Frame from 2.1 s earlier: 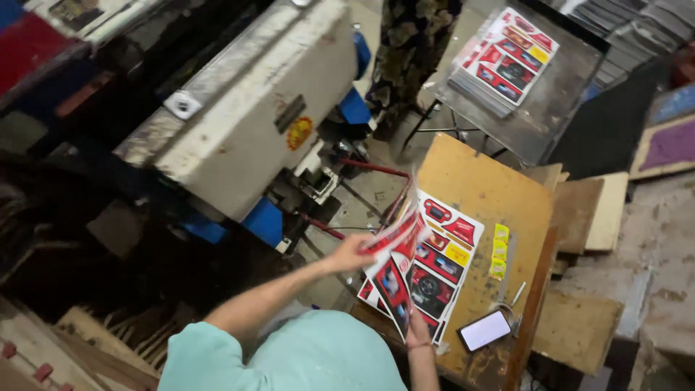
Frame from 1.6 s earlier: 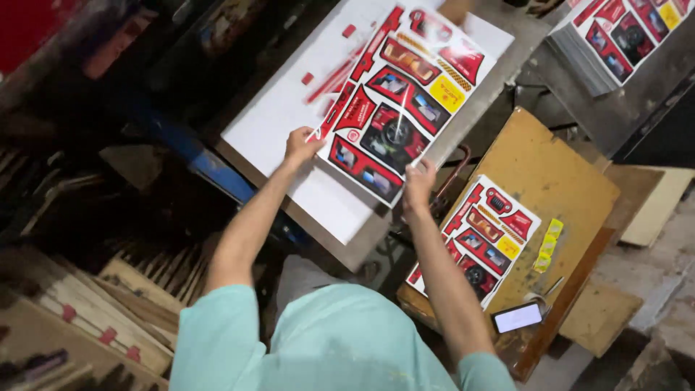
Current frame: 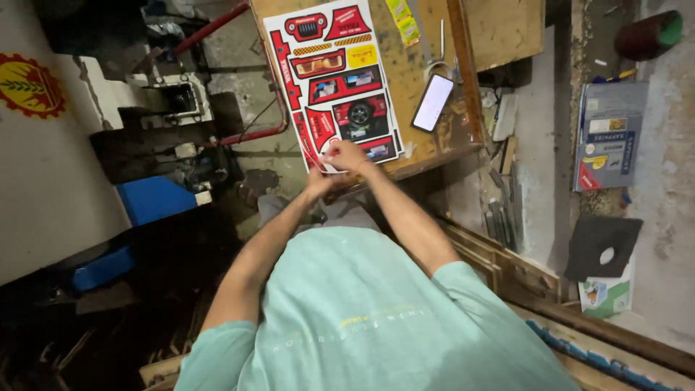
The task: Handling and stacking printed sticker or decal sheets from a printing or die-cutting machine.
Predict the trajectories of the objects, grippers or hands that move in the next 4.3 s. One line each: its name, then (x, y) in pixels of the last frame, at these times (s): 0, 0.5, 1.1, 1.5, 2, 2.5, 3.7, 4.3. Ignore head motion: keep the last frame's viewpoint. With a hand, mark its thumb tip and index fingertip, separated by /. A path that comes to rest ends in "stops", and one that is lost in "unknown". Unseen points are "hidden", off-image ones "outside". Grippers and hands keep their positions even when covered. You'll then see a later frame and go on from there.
red car decal sheet: (335, 85) (314, 87) (127, 57) (126, 69) hidden hidden outside hidden
red car decal sheet: hidden (358, 84) (358, 84) (358, 84) (354, 86) (331, 85) (103, 50) hidden
red car decal sheet: hidden hidden hidden hidden hidden hidden (278, 98) (349, 80)
left hand: (343, 178)/(337, 166) (268, 153)/(263, 136) (73, 160)/(69, 163) (84, 173)/(72, 172) (127, 195)/(114, 186) (343, 168)/(332, 158) (76, 145)/(65, 149) (32, 212)/(18, 208)
right hand: (327, 158)/(332, 157) (342, 145)/(333, 125) (175, 111)/(173, 94) (190, 104)/(183, 98) (323, 164)/(330, 163) (337, 151)/(341, 147) (161, 92)/(156, 76) (317, 166)/(336, 160)

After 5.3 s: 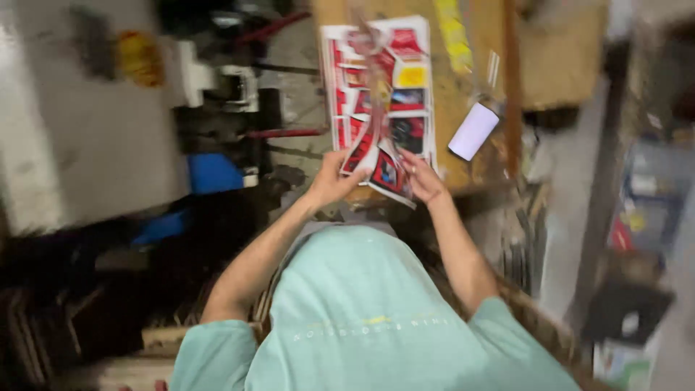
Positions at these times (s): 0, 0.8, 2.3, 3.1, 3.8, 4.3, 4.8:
red car decal sheet: (377, 119) (159, 40) hidden hidden hidden hidden hidden
red car decal sheet: (404, 98) (404, 98) (375, 102) (136, 33) (52, 51) stops
red car decal sheet: hidden hidden hidden (309, 92) (309, 92) (377, 83) (368, 91)
left hand: (362, 171)/(362, 152) (144, 118)/(139, 120) (363, 160)/(360, 154) (118, 124)/(112, 124) (67, 138)/(48, 134) (277, 162)/(273, 150) (369, 145)/(358, 143)
right hand: (403, 160)/(398, 149) (235, 80)/(237, 65) (405, 166)/(416, 156) (205, 90)/(207, 73) (300, 99)/(307, 102) (350, 163)/(358, 163) (410, 153)/(412, 145)

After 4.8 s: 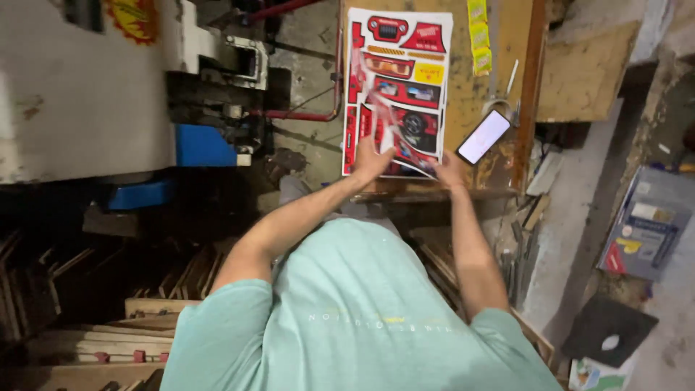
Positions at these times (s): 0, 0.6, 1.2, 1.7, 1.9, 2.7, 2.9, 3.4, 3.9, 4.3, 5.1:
red car decal sheet: (400, 98) (165, 18) (135, 13) hidden hidden hidden (40, 74) hidden hidden hidden hidden
red car decal sheet: hidden (398, 98) (398, 98) (417, 101) (407, 96) (384, 99) (359, 113) (377, 82) (394, 77) (385, 69) (381, 74)
left hand: (392, 150)/(381, 146) (172, 114)/(170, 107) (129, 103)/(126, 104) (165, 136)/(157, 121) (300, 161)/(299, 147) (365, 141)/(352, 120) (296, 155)/(295, 138) (330, 159)/(335, 151) (351, 160)/(353, 151) (338, 139)/(345, 139) (331, 138)/(340, 141)
right hand: (426, 159)/(429, 151) (280, 105)/(275, 79) (220, 67)/(215, 57) (348, 168)/(374, 160) (352, 164)/(367, 163) (410, 143)/(410, 135) (374, 143)/(370, 120) (366, 133)/(373, 124) (335, 144)/(354, 145) (337, 137)/(356, 142) (335, 156)/(348, 146)

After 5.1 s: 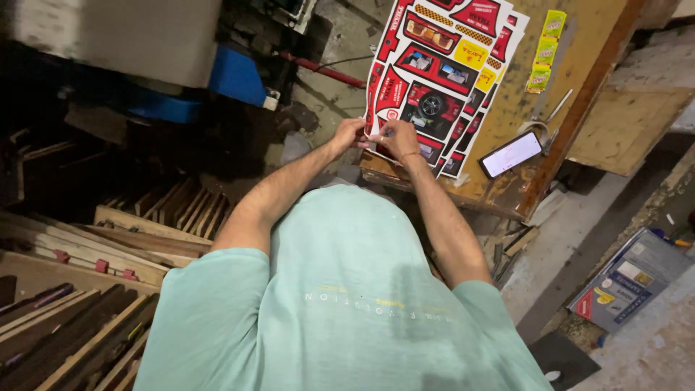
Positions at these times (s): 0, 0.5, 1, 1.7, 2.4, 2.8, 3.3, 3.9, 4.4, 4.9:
red car decal sheet: (434, 71) (434, 70) (432, 69) (429, 70) (458, 71) outside outside hidden hidden hidden
red car decal sheet: hidden hidden hidden hidden (397, 67) (397, 67) (397, 67) (375, 63) (417, 89) (402, 81)
left hand: (365, 118)/(372, 123) (366, 134)/(374, 126) (369, 140)/(371, 125) (360, 130)/(351, 113) (448, 130)/(462, 98) (243, 41)/(239, 28) outside (52, 0)/outside (347, 125)/(341, 117) (376, 111)/(374, 95)
right hand: (369, 139)/(383, 133) (372, 145)/(379, 133) (372, 144)/(379, 133) (386, 128)/(388, 128) (449, 146)/(447, 140) (362, 65)/(375, 41) outside (365, 87)/(389, 75) (382, 159)/(405, 147) (407, 151)/(401, 136)

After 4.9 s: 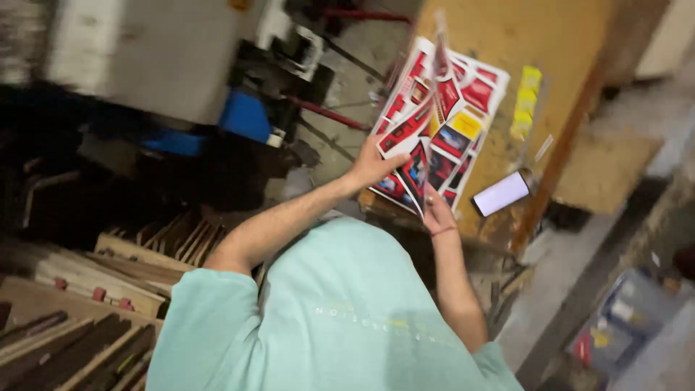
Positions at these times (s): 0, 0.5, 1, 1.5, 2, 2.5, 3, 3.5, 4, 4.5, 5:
red car decal sheet: (426, 128) outside outside hidden hidden hidden hidden hidden hidden hidden hidden
red car decal sheet: (454, 133) (454, 133) (454, 133) (444, 140) (427, 131) (462, 132) outside outside hidden hidden hidden
red car decal sheet: hidden hidden hidden hidden hidden (416, 119) (416, 119) (416, 119) (439, 135) (446, 133) (472, 131)
left hand: (402, 154)/(400, 139) (188, 52)/(184, 43) (199, 56)/(195, 56) (153, 77)/(144, 66) (391, 197)/(389, 184) (426, 165)/(432, 146) (197, 44)/(194, 37) (176, 43)/(171, 41) (151, 65)/(141, 51) (373, 185)/(368, 168) (478, 163)/(478, 156)
right hand: (422, 190)/(416, 175) (293, 69)/(299, 50) (301, 52)/(298, 43) (354, 166)/(379, 172) (390, 169)/(392, 168) (455, 178)/(449, 163) (303, 47)/(314, 29) (287, 29)/(287, 15) (357, 165)/(382, 172) (375, 166)/(393, 168) (469, 186)/(474, 182)

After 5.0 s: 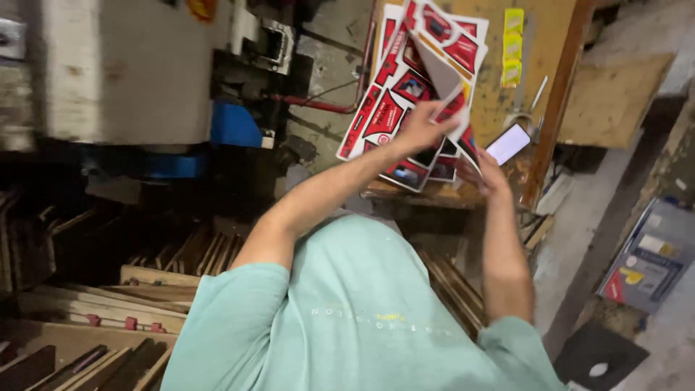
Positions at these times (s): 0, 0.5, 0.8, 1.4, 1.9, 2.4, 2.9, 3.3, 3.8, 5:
red car decal sheet: (445, 87) (412, 90) (413, 92) (412, 86) (415, 86) (400, 82) (410, 121) (396, 123) (396, 126) (361, 83)
left hand: (449, 122)/(450, 114) (353, 139)/(349, 136) (355, 153)/(350, 136) (353, 142)/(349, 130) (351, 137)/(345, 126) (348, 141)/(318, 123) (341, 141)/(338, 132) (331, 145)/(320, 137) (331, 165)/(327, 161) (275, 125)/(277, 116)
right hand: (452, 146)/(458, 140) (364, 165)/(370, 152) (361, 164)/(370, 151) (360, 160)/(373, 150) (367, 145)/(373, 144) (464, 85)/(468, 84) (363, 177)/(373, 165) (397, 174)/(419, 167) (410, 168)/(414, 162) (381, 131)/(386, 111)

